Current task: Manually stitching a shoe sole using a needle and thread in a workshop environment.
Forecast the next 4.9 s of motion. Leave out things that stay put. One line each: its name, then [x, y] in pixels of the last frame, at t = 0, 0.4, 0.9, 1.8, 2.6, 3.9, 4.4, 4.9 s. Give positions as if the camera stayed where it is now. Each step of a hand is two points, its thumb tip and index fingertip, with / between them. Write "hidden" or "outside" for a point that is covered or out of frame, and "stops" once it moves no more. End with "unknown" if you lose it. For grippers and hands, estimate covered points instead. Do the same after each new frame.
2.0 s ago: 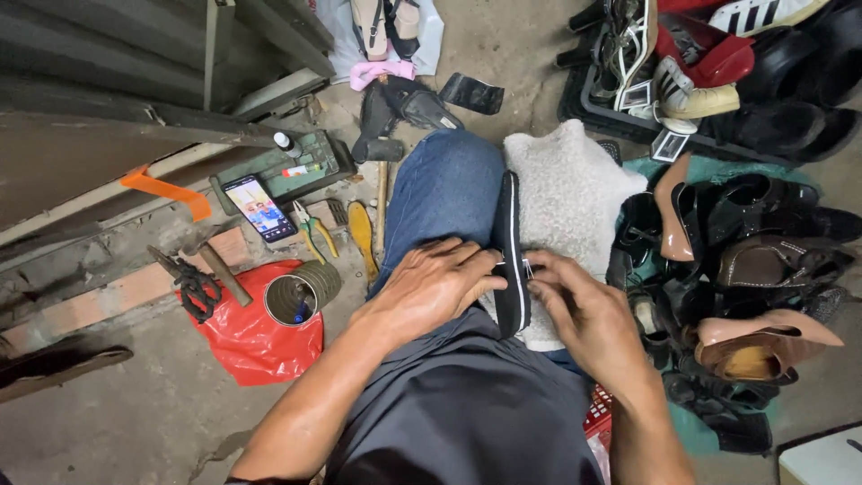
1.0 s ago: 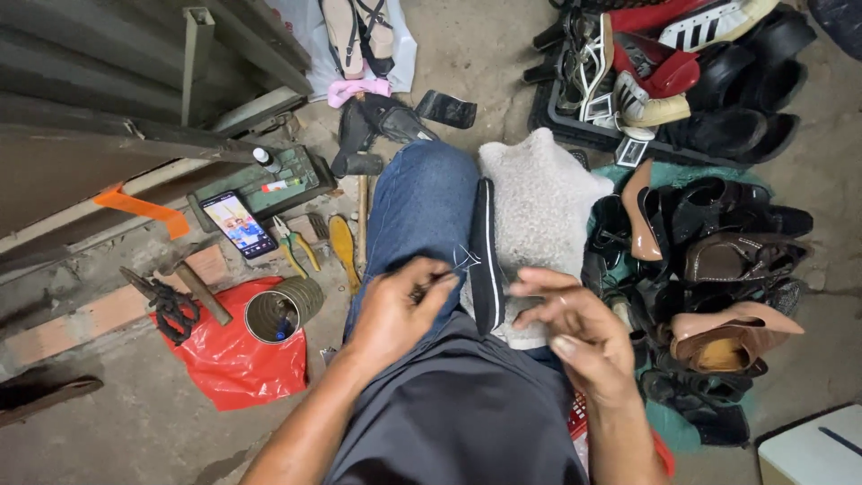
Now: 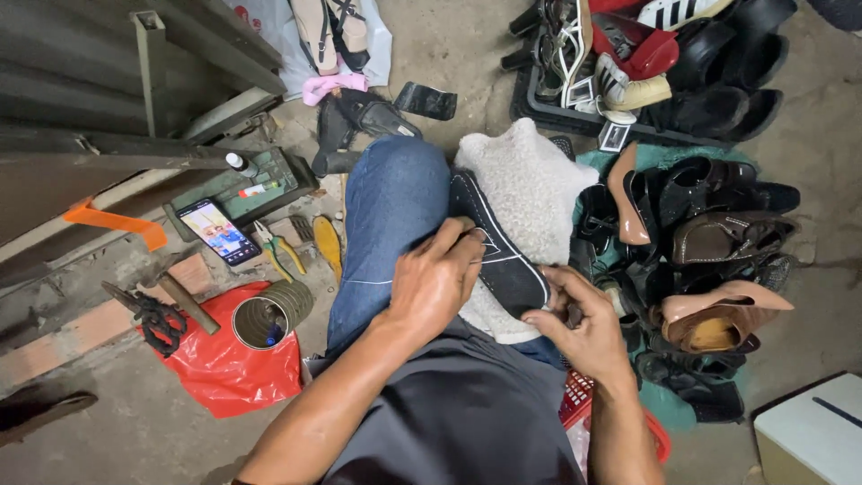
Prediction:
black shoe sole with white stitching: [496, 248] [496, 246] [491, 245] [491, 245] [498, 247] [508, 236] [511, 237] [506, 242]
stitching awl needle: [470, 238] hidden hidden [490, 321] [504, 322] [484, 252] [497, 266] [500, 263]
white thread: [485, 247] [407, 268] [425, 254] [396, 275] [398, 272] [500, 249] [397, 263] [386, 265]
left hand: [479, 248]/[480, 246] [329, 289]/[336, 301] [362, 259]/[361, 236] [478, 299]/[495, 278] [485, 297]/[503, 285] [462, 285]/[484, 254] [470, 295]/[498, 271] [470, 292]/[500, 264]
right hand: [519, 319]/[533, 276] [523, 315]/[537, 278] [520, 313]/[532, 290] [515, 275]/[512, 250] [519, 325]/[546, 313] [536, 272]/[529, 271] [539, 281]/[536, 283] [530, 284]/[531, 285]

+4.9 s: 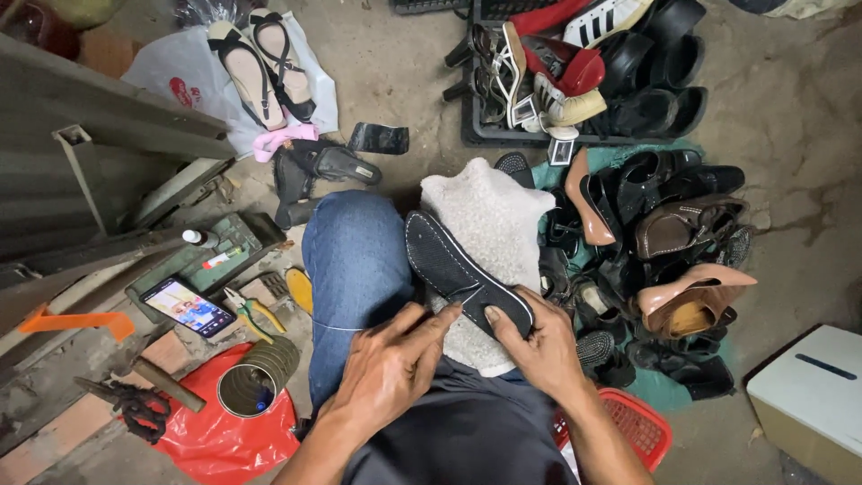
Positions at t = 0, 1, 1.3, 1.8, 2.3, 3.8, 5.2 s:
black shoe sole with white stitching: [463, 276] [435, 283] [426, 287] [426, 294] [417, 292] [428, 290] [420, 282]
stitching awl needle: [458, 304] [421, 305] [415, 298] [416, 311] [308, 343] [415, 304] [400, 323]
white thread: [343, 327] [428, 294] [452, 285] [445, 300] [369, 320] [433, 303] [339, 288]
left hand: [433, 338]/[457, 306] [402, 326]/[422, 299] [396, 327]/[404, 301] [420, 325]/[412, 318] [359, 350]/[305, 357] [411, 311]/[406, 288] [403, 334]/[402, 339]
right hand: [493, 316]/[494, 317] [447, 351]/[469, 310] [472, 294]/[474, 256] [458, 313]/[444, 302] [465, 323]/[457, 303] [451, 360]/[471, 298] [520, 294]/[527, 275]

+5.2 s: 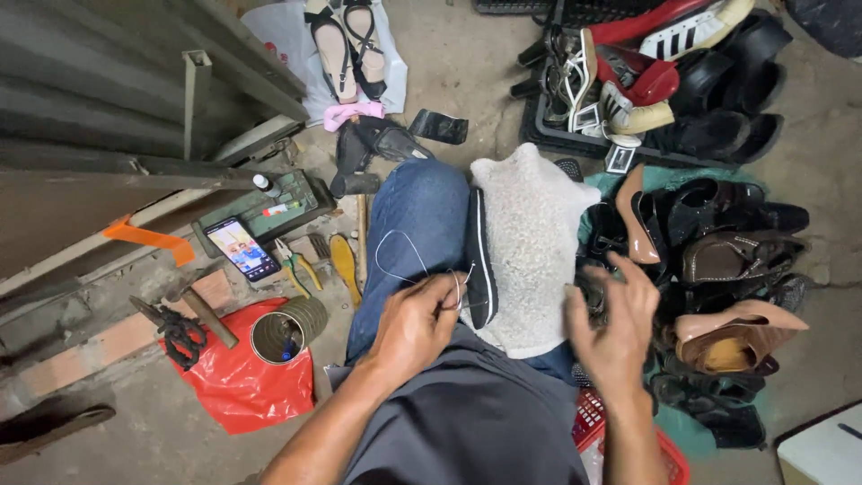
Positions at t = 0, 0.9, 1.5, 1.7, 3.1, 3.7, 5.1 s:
black shoe sole with white stitching: [480, 256] [499, 262] [510, 260] [509, 262] [495, 255] [475, 256] [477, 264]
stitching awl needle: [454, 291] [491, 307] [482, 273] [501, 284] [483, 276] [437, 268] [461, 276]
white thread: [401, 251] [430, 271] [494, 269] [506, 276] hidden [451, 280] [424, 242]
left hand: [455, 302]/[454, 306] [493, 310]/[496, 317] [466, 302]/[484, 274] [484, 313]/[505, 285] [466, 284]/[495, 270] [410, 256]/[413, 224] [453, 289]/[456, 282]
right hand: [574, 286]/[584, 269] [522, 335]/[553, 339] [541, 298]/[544, 299] [542, 300]/[541, 298] [498, 299]/[512, 290] [503, 289]/[501, 282] [488, 288]/[487, 260]

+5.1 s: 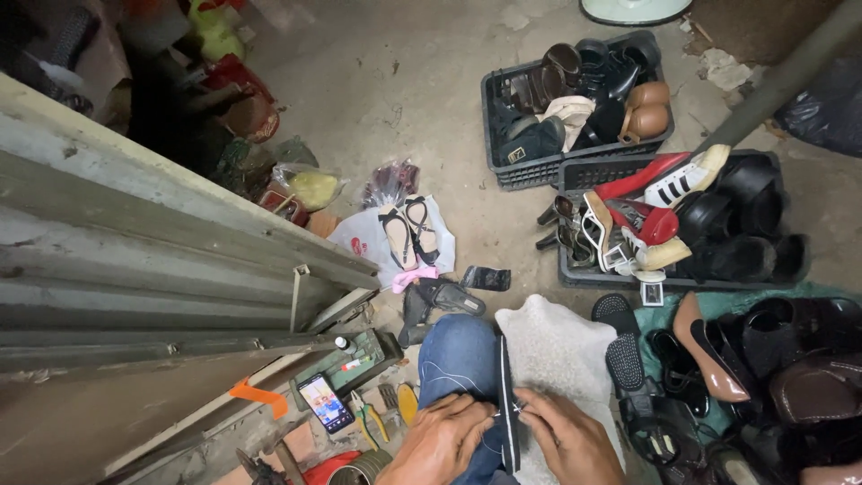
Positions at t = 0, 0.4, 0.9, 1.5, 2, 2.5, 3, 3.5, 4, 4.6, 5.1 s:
black shoe sole with white stitching: [506, 401] [508, 395] [508, 395] [508, 395] [529, 386] [526, 381] [526, 381] [527, 380] [526, 383] [519, 382] [518, 382]
stitching awl needle: [493, 414] [476, 420] [454, 420] [467, 423] [508, 429] [517, 399] [508, 413] [508, 417] [508, 421] [528, 452] [526, 455]
white thread: [465, 381] [464, 382] [469, 378] [462, 371] [461, 372] [452, 370] [449, 372] [387, 422] [511, 406] [443, 407] [442, 411]
left hand: [486, 426]/[490, 420] [500, 440]/[466, 431] [476, 424]/[465, 392] [479, 427]/[482, 430] [509, 453]/[510, 453] [519, 391]/[517, 395] [521, 407]/[520, 406] [242, 427]/[241, 444] [498, 429]/[499, 402] [510, 445]/[525, 413] [509, 450]/[525, 414]
right hand: [528, 425]/[523, 396] [534, 433]/[524, 396] [545, 449]/[542, 452] [498, 467]/[523, 403] [544, 423]/[548, 397] [541, 412]/[576, 436] [542, 410]/[576, 439] [554, 414]/[579, 435] [551, 417]/[568, 423] [663, 409]/[653, 429] [549, 459]/[558, 409]

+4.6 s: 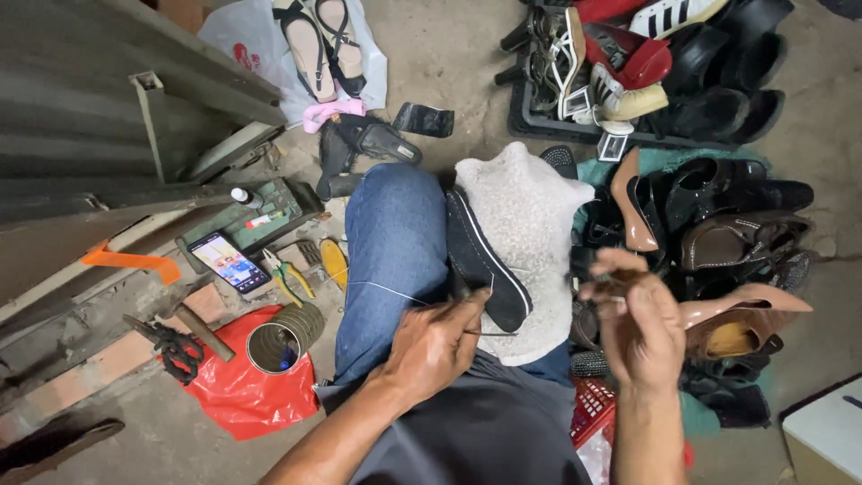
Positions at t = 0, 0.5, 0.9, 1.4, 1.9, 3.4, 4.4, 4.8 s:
black shoe sole with white stitching: [483, 261] [481, 260] [485, 262] [505, 267] [504, 265] [490, 265] [469, 271] [459, 268]
stitching awl needle: [488, 333] [485, 335] [491, 326] [481, 284] [519, 295] [468, 288] [464, 298] [429, 303]
white thread: [391, 290] [390, 294] [392, 291] [435, 286] [429, 283] hidden [379, 289] [440, 301]
left hand: [468, 325]/[488, 294] [466, 330]/[486, 294] [475, 321]/[494, 292] [471, 310]/[483, 281] [485, 330]/[522, 292] [453, 315]/[484, 291] [461, 316]/[454, 301] [450, 320]/[412, 309]
right hand: [642, 290]/[627, 310] [507, 336]/[519, 285] [517, 333]/[534, 325] [557, 304]/[553, 297] [545, 309]/[546, 305] [491, 317]/[513, 293] [525, 330]/[515, 323] [500, 321]/[497, 278]

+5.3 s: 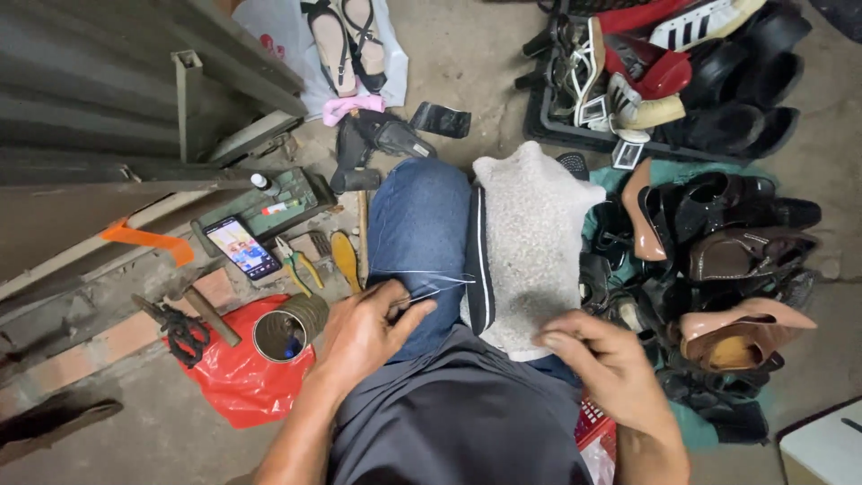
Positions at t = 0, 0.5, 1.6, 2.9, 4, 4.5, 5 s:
black shoe sole with white stitching: [478, 259] [478, 259] [515, 257] [499, 258] [495, 258] [511, 260] [520, 259]
stitching awl needle: [409, 300] [452, 295] [313, 305] [512, 333] [508, 332] [492, 284] [520, 290]
white thread: [434, 279] [420, 274] [414, 283] [401, 280] [398, 280] [403, 277] [431, 278]
left hand: [427, 309]/[398, 312] [460, 300]/[467, 281] [308, 306]/[305, 317] [494, 313]/[515, 294] [489, 326]/[508, 293] [481, 305]/[501, 272] [502, 317]/[524, 299]
right hand: [552, 342]/[539, 340] [482, 345]/[519, 272] [550, 310]/[557, 311] [570, 294]/[587, 263] [523, 331]/[546, 334] [548, 315]/[548, 308] [545, 304]/[550, 309]

